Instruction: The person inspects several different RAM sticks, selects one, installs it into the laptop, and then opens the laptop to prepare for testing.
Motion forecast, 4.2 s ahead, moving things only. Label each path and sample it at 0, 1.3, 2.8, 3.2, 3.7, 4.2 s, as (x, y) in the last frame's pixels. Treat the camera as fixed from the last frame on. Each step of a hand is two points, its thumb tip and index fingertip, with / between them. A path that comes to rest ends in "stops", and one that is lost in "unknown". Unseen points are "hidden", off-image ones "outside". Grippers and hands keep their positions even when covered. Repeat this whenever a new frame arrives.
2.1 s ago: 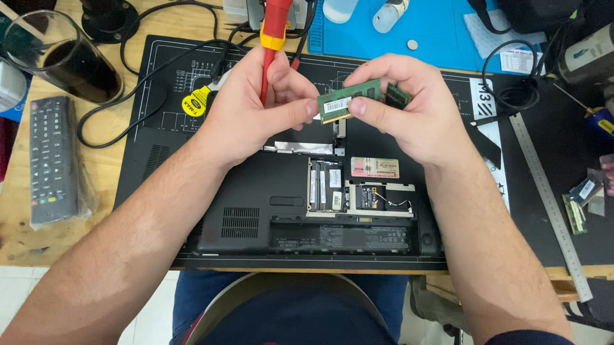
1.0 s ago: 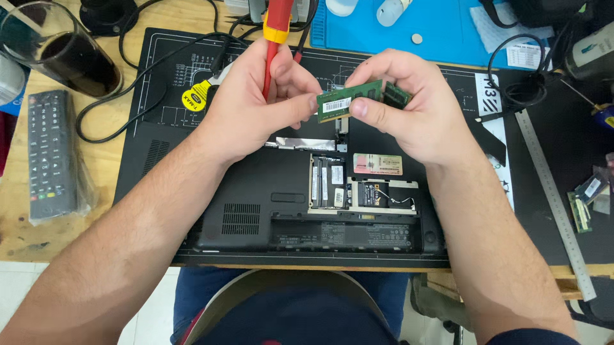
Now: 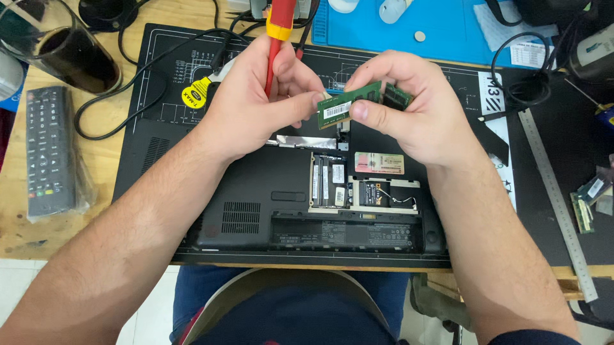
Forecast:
red and yellow screwdriver: (278, 30) (275, 27) (281, 26) (280, 26) (278, 24) (269, 19)
green RAM stick with white barcode label: (349, 104) (352, 102) (371, 98) (371, 97) (374, 97) (346, 105)
green RAM stick with purple and white label: (396, 96) (400, 94) (384, 125) (387, 123) (389, 122) (405, 84)
left hand: (321, 101)/(285, 75) (318, 97)/(282, 73) (322, 101)/(286, 77) (322, 101)/(285, 77) (320, 96)/(282, 74) (310, 95)/(276, 68)
right hand: (351, 109)/(351, 92) (355, 104)/(354, 88) (383, 96)/(337, 87) (384, 92)/(338, 86) (405, 93)/(344, 83) (371, 94)/(366, 86)

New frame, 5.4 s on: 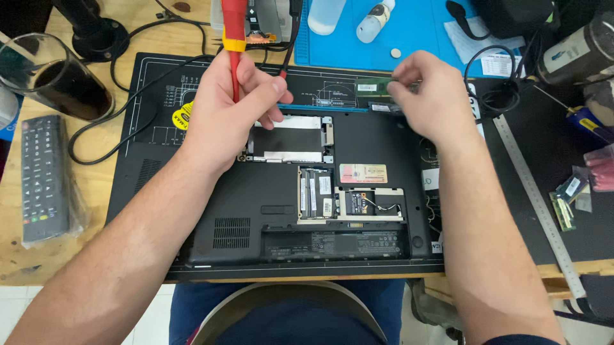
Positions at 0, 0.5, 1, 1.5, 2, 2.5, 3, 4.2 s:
red and yellow screwdriver: (234, 42) (251, 53) (258, 57) (238, 46) (237, 45) (234, 45) (250, 46) (241, 47)
green RAM stick with purple and white label: hidden (360, 116) (328, 104) (320, 98) (321, 100) (386, 56) (418, 68) (386, 95)
left hand: (280, 83)/(246, 85) (288, 104)/(257, 93) (302, 129)/(264, 101) (291, 113)/(251, 88) (291, 113)/(250, 88) (280, 91)/(248, 87) (287, 93)/(257, 83) (281, 90)/(250, 86)
right hand: (393, 84)/(397, 78) (356, 99)/(344, 91) (343, 98)/(355, 71) (342, 99)/(343, 89) (350, 92)/(341, 87) (412, 51)/(402, 56) (442, 68)/(442, 61) (570, 187)/(589, 188)

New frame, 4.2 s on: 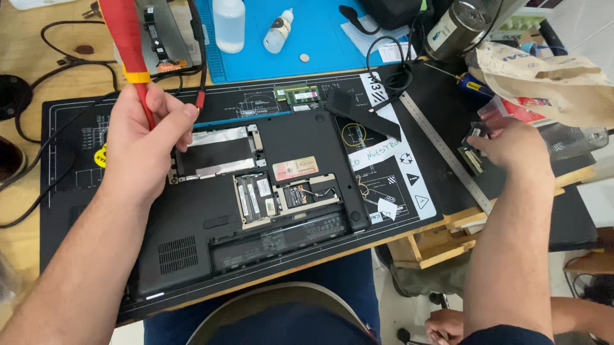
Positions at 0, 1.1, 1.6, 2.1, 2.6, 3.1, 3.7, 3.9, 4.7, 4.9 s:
red and yellow screwdriver: (137, 76) (153, 84) (157, 86) (161, 86) (192, 98) (188, 95) (185, 96) (165, 86) (160, 84) (160, 84)
blue RAM stick: (476, 134) (236, 135) (238, 144) (239, 145) (244, 147) (239, 141) (246, 146) (264, 179) (258, 198) (259, 196)
left hand: (191, 108)/(157, 110) (211, 126)/(169, 120) (215, 129)/(173, 123) (216, 130)/(176, 122) (237, 155)/(199, 136) (232, 149)/(196, 132) (225, 142)/(193, 133) (211, 123)/(180, 122) (209, 121)/(176, 120) (206, 123)/(175, 120)
right hand: (471, 140)/(485, 137) (254, 162)/(230, 97) (257, 172)/(237, 105) (257, 177)/(236, 116) (258, 139)/(266, 155) (251, 172)/(237, 111) (259, 177)/(243, 119) (280, 203)/(252, 160) (275, 221)/(254, 180) (273, 221)/(255, 177)

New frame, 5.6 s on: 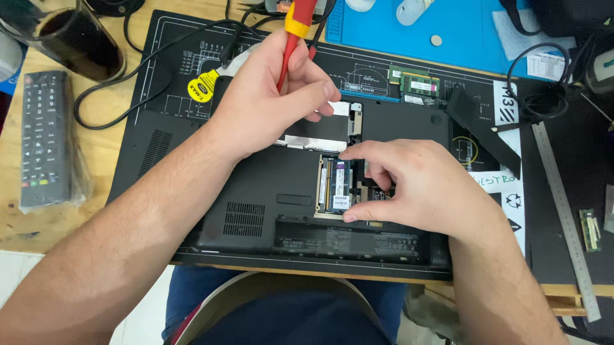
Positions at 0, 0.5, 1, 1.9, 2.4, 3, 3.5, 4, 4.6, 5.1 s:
red and yellow screwdriver: (297, 26) (330, 60) (323, 51) stops
blue RAM stick: (339, 185) (361, 154) (369, 124) stops
left hand: (329, 90)/(315, 67) (350, 141)/(313, 104) (342, 147)/(312, 99) (341, 145)/(310, 96) (341, 147)/(310, 97) (342, 142)/(310, 95) (339, 132)/(308, 96) stops
right hand: (347, 218)/(344, 163) (371, 192)/(360, 117) (404, 130)/(400, 110) (404, 125)/(402, 104) (403, 124)/(401, 104) (404, 123)/(403, 103) (405, 123)/(404, 104) stops

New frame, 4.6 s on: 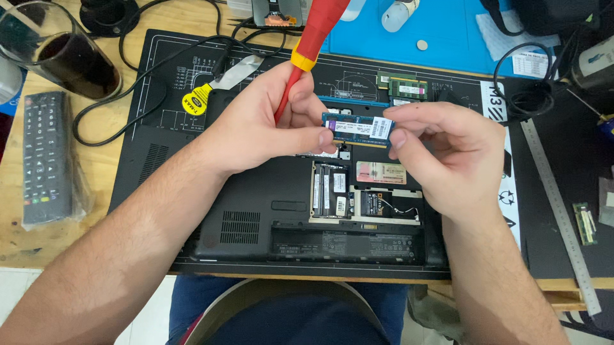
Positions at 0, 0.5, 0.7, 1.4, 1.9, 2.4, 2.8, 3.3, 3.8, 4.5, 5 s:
red and yellow screwdriver: (303, 60) (304, 62) (304, 60) (305, 62) (287, 47) (293, 51) stops
blue RAM stick: (357, 128) (357, 128) (358, 128) (348, 155) (335, 196) (332, 193) stops
left hand: (329, 142)/(296, 106) (326, 142)/(296, 109) (326, 141)/(295, 107) (332, 135)/(298, 108) (322, 98)/(286, 91) (328, 108)/(289, 96) (328, 109)/(290, 96) (328, 110)/(290, 95) (329, 111)/(289, 96) (327, 109)/(286, 95) (331, 107)/(290, 94)
right hand: (391, 130)/(391, 112) (392, 126)/(391, 114) (390, 126)/(389, 114) (355, 190)/(353, 109) (344, 228)/(328, 174) (339, 226)/(329, 170) (338, 227)/(330, 172) (341, 221)/(331, 171) (341, 224)/(335, 176) (338, 212)/(335, 177) (336, 211)/(334, 178)

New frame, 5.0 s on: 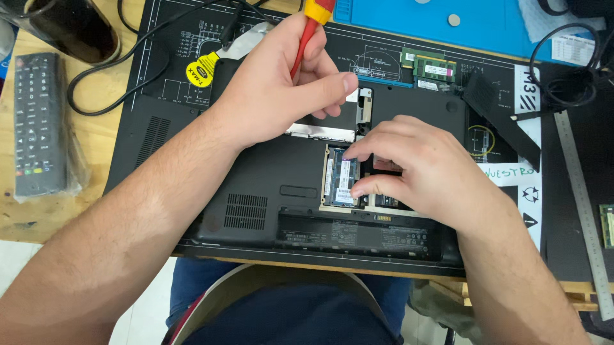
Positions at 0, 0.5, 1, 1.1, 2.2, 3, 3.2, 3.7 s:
red and yellow screwdriver: (318, 11) (319, 13) (316, 11) (316, 11) (316, 14) (156, 120) (170, 108) (195, 121)
left hand: (353, 81)/(308, 63) (353, 82)/(310, 64) (351, 82)/(306, 65) (351, 83)/(307, 65) (351, 81)/(308, 63) (148, 137)/(147, 143) (164, 141)/(158, 129) (187, 124)/(158, 97)
right hand: (349, 198)/(349, 163) (350, 198)/(352, 164) (352, 204)/(353, 178) (352, 203)/(352, 177) (354, 199)/(351, 176) (481, 194)/(481, 172) (461, 186)/(469, 158) (445, 169)/(464, 122)

